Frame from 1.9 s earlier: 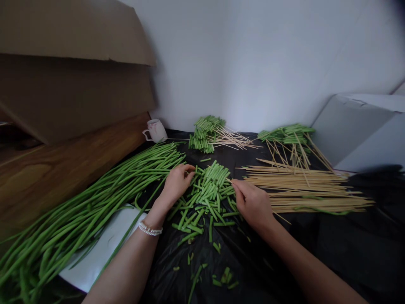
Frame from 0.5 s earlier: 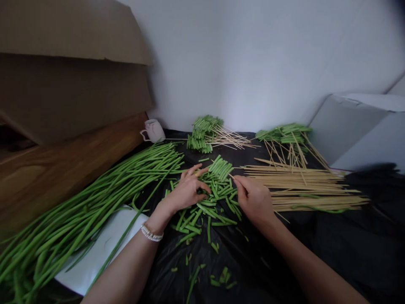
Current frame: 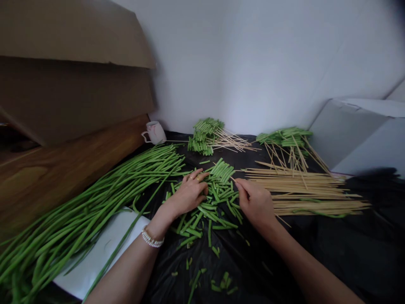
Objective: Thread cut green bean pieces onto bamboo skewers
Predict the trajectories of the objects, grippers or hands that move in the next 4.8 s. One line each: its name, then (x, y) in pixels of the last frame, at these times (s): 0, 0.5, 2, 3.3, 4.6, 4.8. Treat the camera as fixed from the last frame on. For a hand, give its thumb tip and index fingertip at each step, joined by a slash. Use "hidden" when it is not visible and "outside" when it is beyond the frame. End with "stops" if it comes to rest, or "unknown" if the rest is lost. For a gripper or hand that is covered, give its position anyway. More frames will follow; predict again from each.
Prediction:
bamboo skewer full of green bean pieces: (225, 173) (224, 173) (217, 182) (208, 168) (301, 141) (301, 142)
cut green bean piece: hidden (200, 167) (203, 173) (182, 158) hidden hidden
left hand: (205, 197)/(207, 196) (201, 172)/(200, 169) (204, 174)/(204, 172) (189, 162)/(185, 164) (206, 174)/(207, 171) (207, 175)/(208, 172)
right hand: (239, 185)/(233, 181) (238, 185)/(232, 182) (233, 193)/(224, 190) (242, 183)/(240, 186) (291, 152)/(302, 149) (300, 155)/(307, 152)

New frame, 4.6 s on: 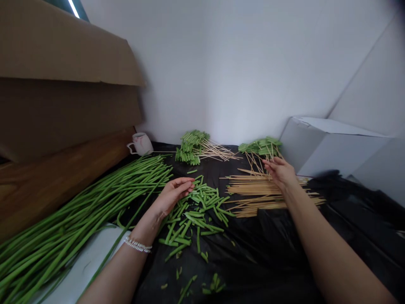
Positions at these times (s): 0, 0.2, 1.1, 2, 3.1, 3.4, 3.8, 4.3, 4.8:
bamboo skewer: hidden hidden hidden (244, 189) (223, 195) (224, 196) (224, 197) stops
cut green bean piece: hidden hidden hidden (193, 181) (201, 184) (207, 186) (208, 186) (206, 188) (206, 191)
left hand: (193, 183)/(195, 181) (194, 184)/(196, 181) (194, 184)/(196, 180) (193, 183)/(194, 182) (201, 189)/(201, 185) (206, 193)/(205, 187) (206, 193)/(206, 187) (205, 193)/(204, 189) (206, 195)/(205, 191)
right hand: (265, 161)/(273, 158) (271, 163)/(276, 161) (252, 191)/(251, 195) (240, 190)/(239, 193) (227, 200)/(218, 192) (227, 201)/(218, 192) (227, 200)/(219, 192) (226, 202)/(218, 194) (227, 204)/(218, 196)

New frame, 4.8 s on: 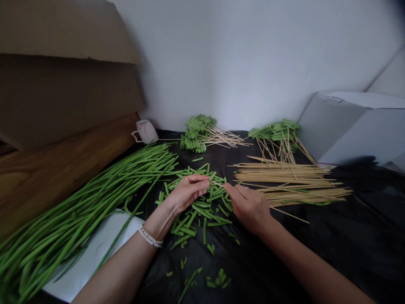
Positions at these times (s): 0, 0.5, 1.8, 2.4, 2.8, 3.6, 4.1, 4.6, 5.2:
bamboo skewer: (231, 189) (232, 191) (224, 189) (237, 179) (235, 186) (235, 178) (226, 182) stops
cut green bean piece: (210, 180) (211, 182) (218, 187) (235, 177) (234, 177) (233, 177) (225, 182) (224, 179) (225, 179)
left hand: (211, 184)/(210, 179) (211, 185)/(209, 181) (216, 189)/(215, 186) (222, 199)/(227, 192) (219, 196)/(224, 190) (205, 173)/(203, 170) (201, 172)/(200, 169) stops
right hand: (233, 193)/(223, 185) (233, 194)/(224, 186) (229, 193)/(222, 190) (237, 181)/(235, 184) (232, 186)/(233, 190) (237, 181)/(232, 176) (232, 188)/(227, 186) (236, 189)/(225, 180) (235, 190)/(224, 181)

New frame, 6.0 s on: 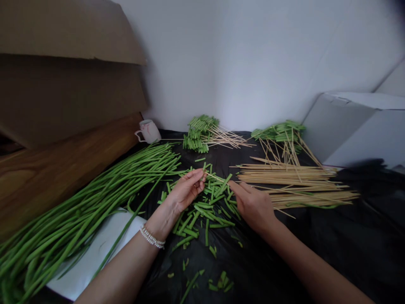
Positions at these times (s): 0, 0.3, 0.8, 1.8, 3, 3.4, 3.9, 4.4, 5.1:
bamboo skewer: (230, 184) (230, 184) (228, 188) (236, 203) (237, 196) (237, 201) (237, 197) (233, 190) (230, 185)
cut green bean piece: (228, 180) (228, 181) (225, 184) (234, 203) (234, 196) (232, 200) (233, 196) (229, 186) (230, 182)
cut green bean piece: (204, 168) (205, 169) (222, 187) (230, 203) (232, 195) (230, 200) (231, 196) (227, 188) (227, 183)
left hand: (204, 173)/(204, 171) (206, 174)/(205, 174) (220, 185)/(218, 186) (207, 174)/(203, 174) (202, 170)/(201, 171) (204, 171)/(201, 173) (201, 171)/(201, 171) (226, 196)/(226, 192) (207, 175)/(207, 173)
right hand: (238, 191)/(227, 184) (239, 192)/(227, 184) (234, 192)/(225, 188) (238, 208)/(246, 213) (242, 202)/(242, 207) (242, 210)/(241, 213) (242, 204)/(243, 209) (230, 197)/(231, 202) (236, 189)/(228, 188)

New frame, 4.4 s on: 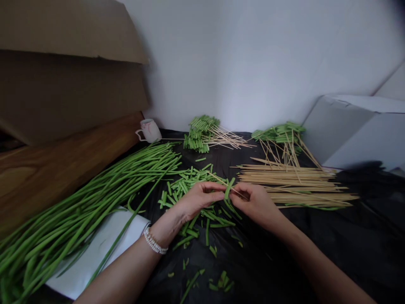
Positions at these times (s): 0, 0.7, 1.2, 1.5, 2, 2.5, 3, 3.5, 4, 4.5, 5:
cut green bean piece: (204, 173) (207, 169) (206, 169) (206, 169) (206, 170) (207, 170) (210, 173) (221, 188) (227, 180) stops
left hand: (227, 195)/(226, 191) (208, 175)/(208, 173) (205, 174)/(205, 170) (206, 175)/(205, 171) (206, 176)/(204, 170) (207, 177)/(205, 173) (208, 179)/(205, 177) (220, 189)/(216, 188) (193, 164)/(204, 166) (196, 189)/(203, 161) (205, 177)/(205, 165)
right hand: (231, 197)/(232, 201) (237, 188)/(229, 187) (237, 189)/(229, 188) (236, 189)/(229, 189) (237, 190)/(230, 190) (236, 191)/(229, 191) (236, 192)/(228, 189) (232, 194)/(224, 195) (237, 189)/(229, 185) stops

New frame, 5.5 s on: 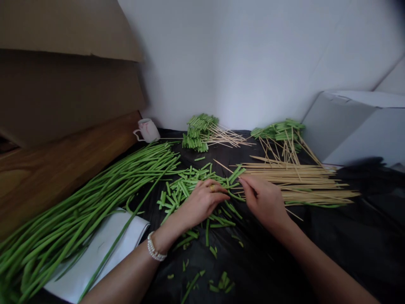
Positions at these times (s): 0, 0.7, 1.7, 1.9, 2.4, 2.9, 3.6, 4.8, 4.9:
bamboo skewer: (239, 178) (240, 177) (231, 185) (231, 185) (230, 187) (228, 189) (231, 184) stops
cut green bean piece: (239, 176) (238, 176) (229, 183) stops
cut green bean piece: (237, 175) (237, 174) (228, 182) (228, 182) (227, 184) (225, 186) (228, 182) stops
cut green bean piece: (235, 174) (235, 173) (226, 181) (226, 181) (225, 182) (223, 185) (226, 180) stops
cut green bean piece: hidden (209, 173) (204, 166) (204, 166) (206, 170) (220, 186) (224, 180) stops
left hand: (224, 201)/(235, 201) (211, 178)/(210, 176) (204, 171)/(205, 168) (204, 171)/(205, 169) (207, 174)/(208, 173) (219, 182)/(218, 184) (199, 172)/(199, 173) (197, 179)/(196, 180) (195, 177)/(195, 176)
right hand: (244, 182)/(236, 177) (244, 183)/(237, 177) (236, 189)/(229, 187) (235, 190)/(229, 187) (236, 191)/(227, 190) (233, 193)/(225, 195) (237, 189)/(229, 186) stops

